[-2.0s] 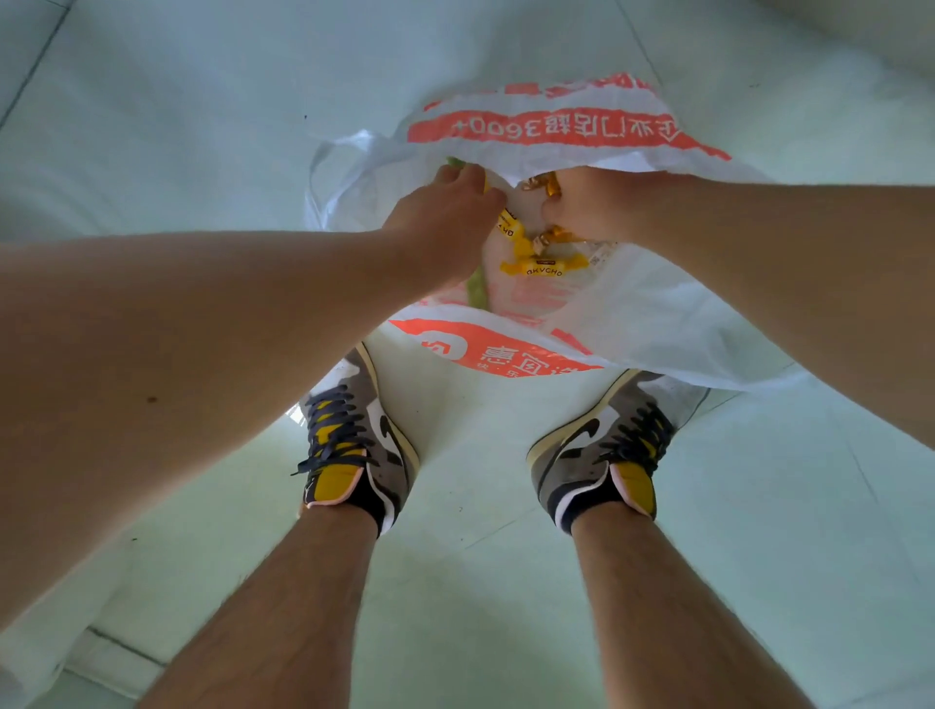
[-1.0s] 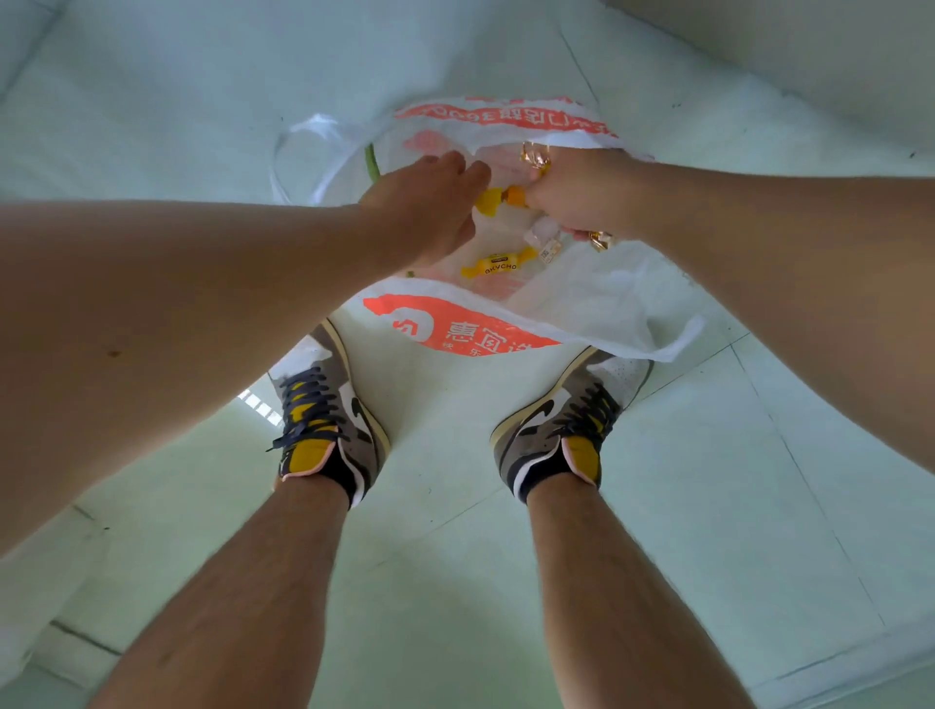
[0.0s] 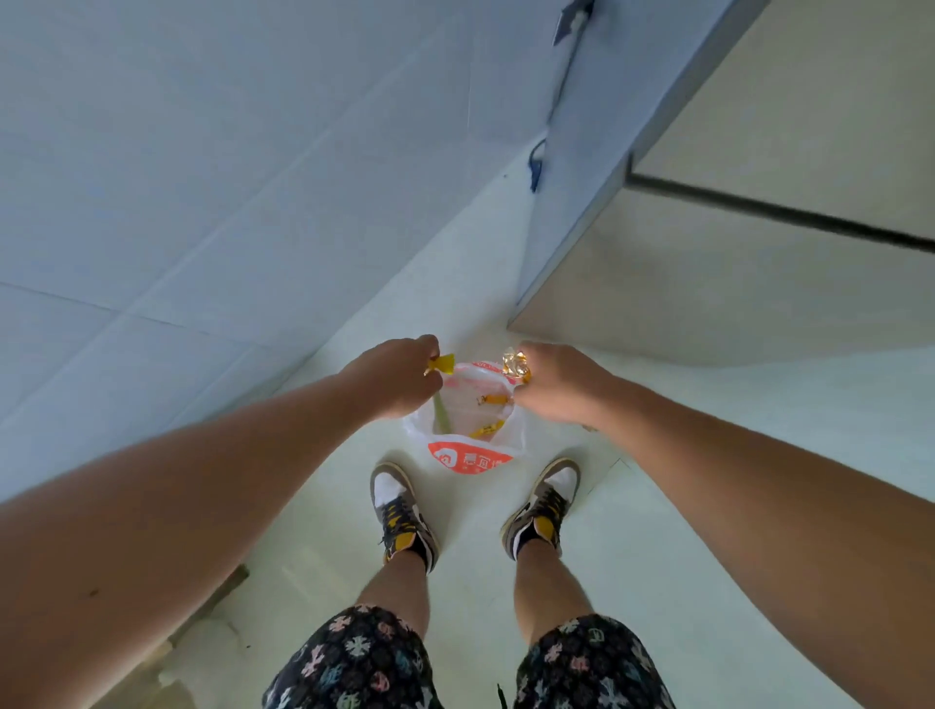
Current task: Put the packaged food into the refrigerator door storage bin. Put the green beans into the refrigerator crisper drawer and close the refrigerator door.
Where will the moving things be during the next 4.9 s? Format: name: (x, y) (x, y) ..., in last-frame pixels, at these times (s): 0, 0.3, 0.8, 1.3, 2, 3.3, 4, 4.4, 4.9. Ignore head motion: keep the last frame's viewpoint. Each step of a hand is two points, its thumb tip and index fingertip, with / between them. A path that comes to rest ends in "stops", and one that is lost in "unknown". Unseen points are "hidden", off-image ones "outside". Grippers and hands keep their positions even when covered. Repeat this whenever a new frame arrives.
small yellow wrapped snack: (440, 364) (445, 293) hidden hidden hidden hidden hidden hidden hidden
orange snacks in gold foil wrappers: (517, 367) (566, 308) hidden hidden hidden hidden hidden hidden hidden
left hand: (434, 365)/(434, 354) (435, 296)/(435, 289) unknown
right hand: (519, 390)/(520, 377) (564, 361)/(576, 342) unknown

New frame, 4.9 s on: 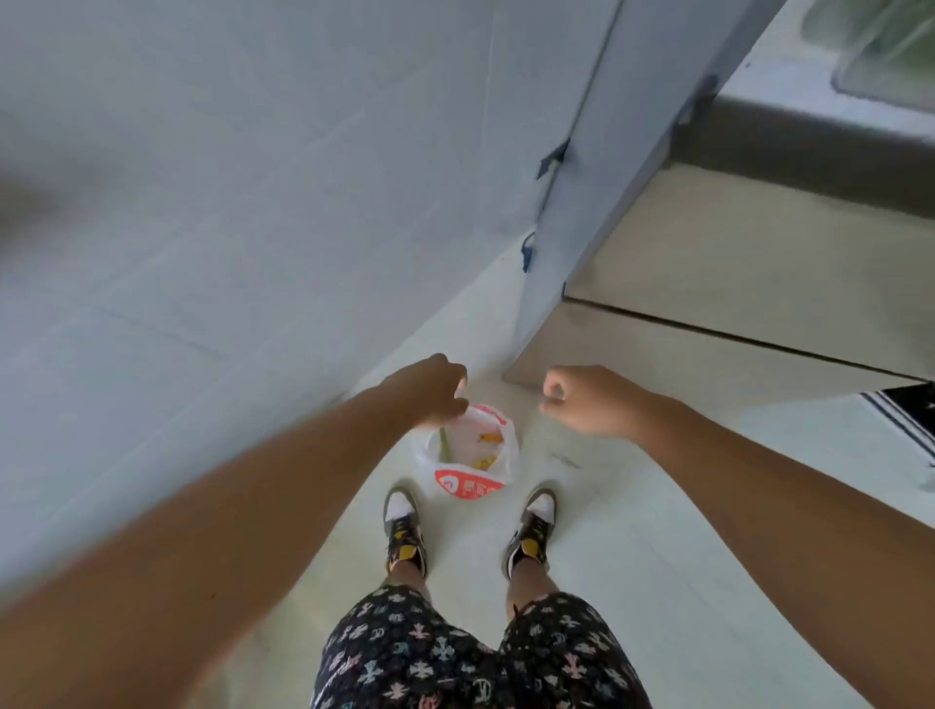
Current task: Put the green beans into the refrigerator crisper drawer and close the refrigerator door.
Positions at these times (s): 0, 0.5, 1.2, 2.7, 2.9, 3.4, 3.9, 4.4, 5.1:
bunch of yellow and orange snack packets: (488, 450) (488, 450) (484, 447) (482, 445) (485, 444) (496, 423) (506, 404) (552, 362) outside
long green bean: (443, 443) (443, 443) (443, 443) (454, 445) (455, 446) (463, 431) (458, 404) (485, 339) hidden
left hand: (465, 396)/(463, 379) (451, 446)/(452, 434) (451, 455)/(461, 448) (452, 463)/(456, 455) (450, 465)/(457, 457) (461, 436)/(467, 435) (442, 404)/(435, 407) (457, 332)/(449, 340) outside/(724, 43)
right hand: (547, 402)/(555, 403) (490, 454)/(494, 451) (474, 459)/(475, 460) (489, 446)/(489, 433) (488, 446)/(489, 436) (488, 431)/(496, 431) (499, 409)/(511, 410) (553, 376)/(566, 376) outside

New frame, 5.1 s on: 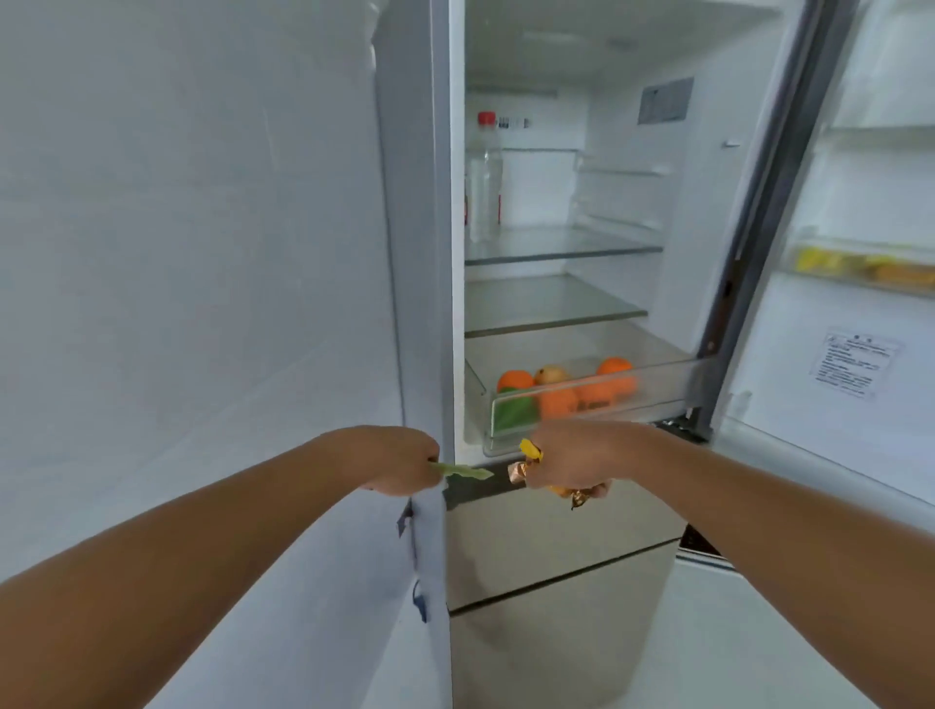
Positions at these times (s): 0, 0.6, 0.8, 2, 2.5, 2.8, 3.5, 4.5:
bunch of yellow and orange snack packets: (536, 466) (762, 313) (863, 218) (855, 254) stops
long green bean: (453, 469) (643, 317) (702, 265) (696, 236) (643, 248) (603, 315) (563, 374) (555, 340)
clear plastic crisper drawer: (584, 395) (584, 395) (584, 395) (584, 395) (584, 395) (584, 395) (563, 410) (547, 380)
left hand: (439, 466)/(422, 482) (641, 315)/(627, 323) (705, 263)/(687, 275) (702, 235)/(693, 247) (652, 250)/(644, 255) (610, 314)/(601, 313) (575, 355)/(553, 333) (541, 358)/(528, 302)
right hand: (530, 476)/(554, 483) (763, 323)/(788, 326) (856, 229)/(885, 236) (869, 220)/(851, 214) (723, 238)/(712, 228) (684, 294)/(676, 287) (634, 372)/(637, 371) (605, 353)/(607, 352)

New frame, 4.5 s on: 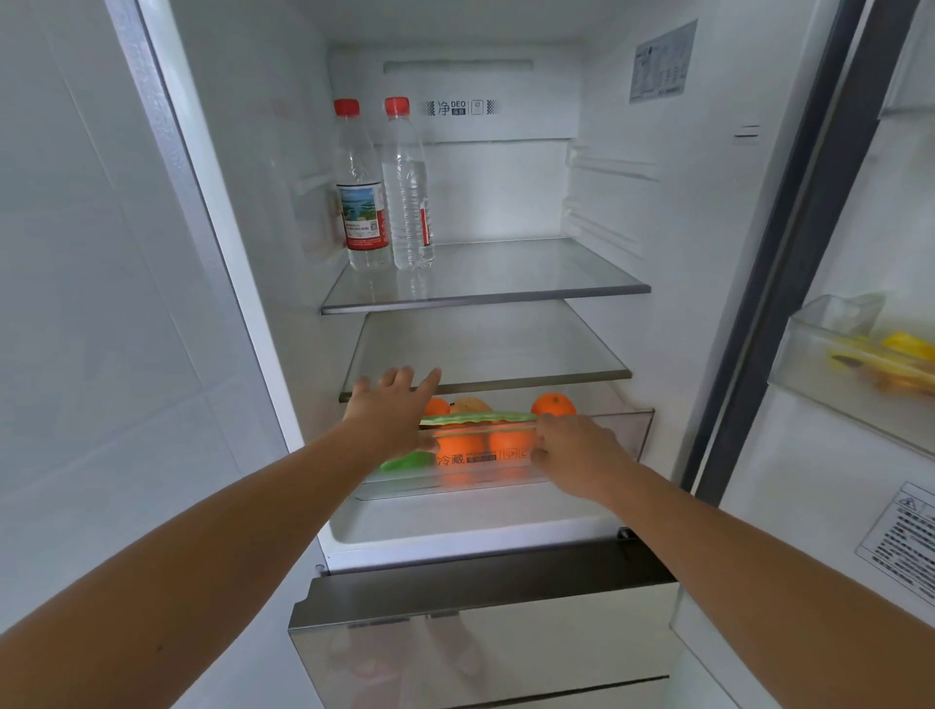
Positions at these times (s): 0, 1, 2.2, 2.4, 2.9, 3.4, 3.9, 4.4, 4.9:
clear plastic crisper drawer: (489, 450) (481, 417) (551, 382) stops
upper refrigerator door: (855, 395) (855, 395) (855, 395) (855, 395) (855, 395) outside outside outside (774, 595)
left hand: (441, 445)/(437, 362) (428, 412)/(428, 381) (583, 705)/(627, 640) outside unknown
right hand: (533, 445)/(541, 441) (529, 453)/(528, 416) outside outside unknown

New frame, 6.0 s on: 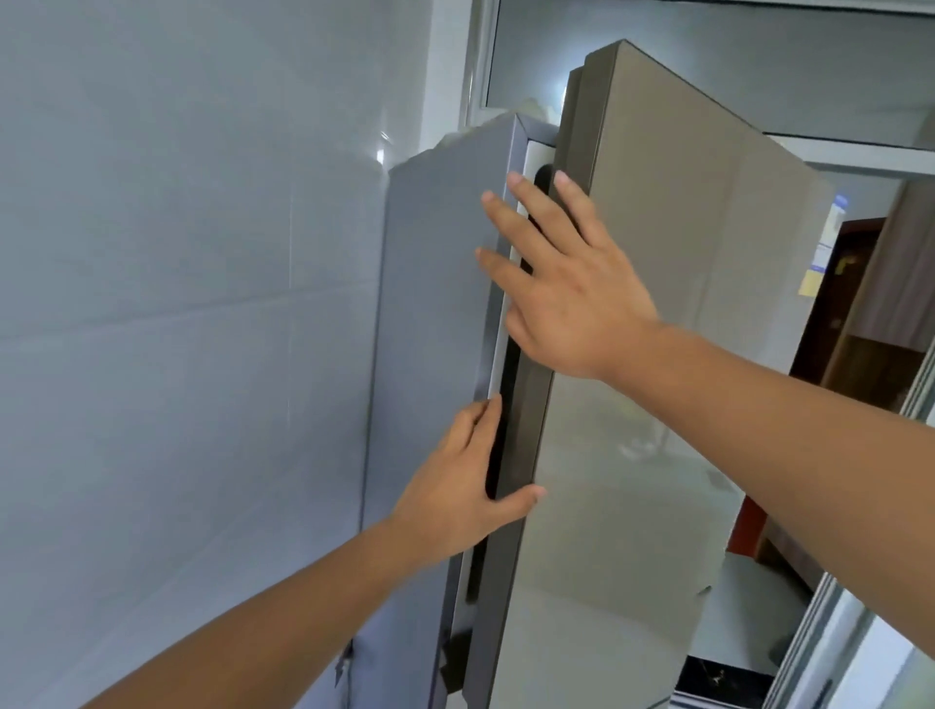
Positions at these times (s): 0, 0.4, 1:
upper refrigerator door: (650, 395) (636, 376) (641, 369)
left hand: (546, 484)/(499, 387) (499, 447)/(461, 387) (495, 448)/(465, 395)
right hand: (520, 290)/(502, 249) (495, 292)/(470, 234) (499, 278)/(489, 265)

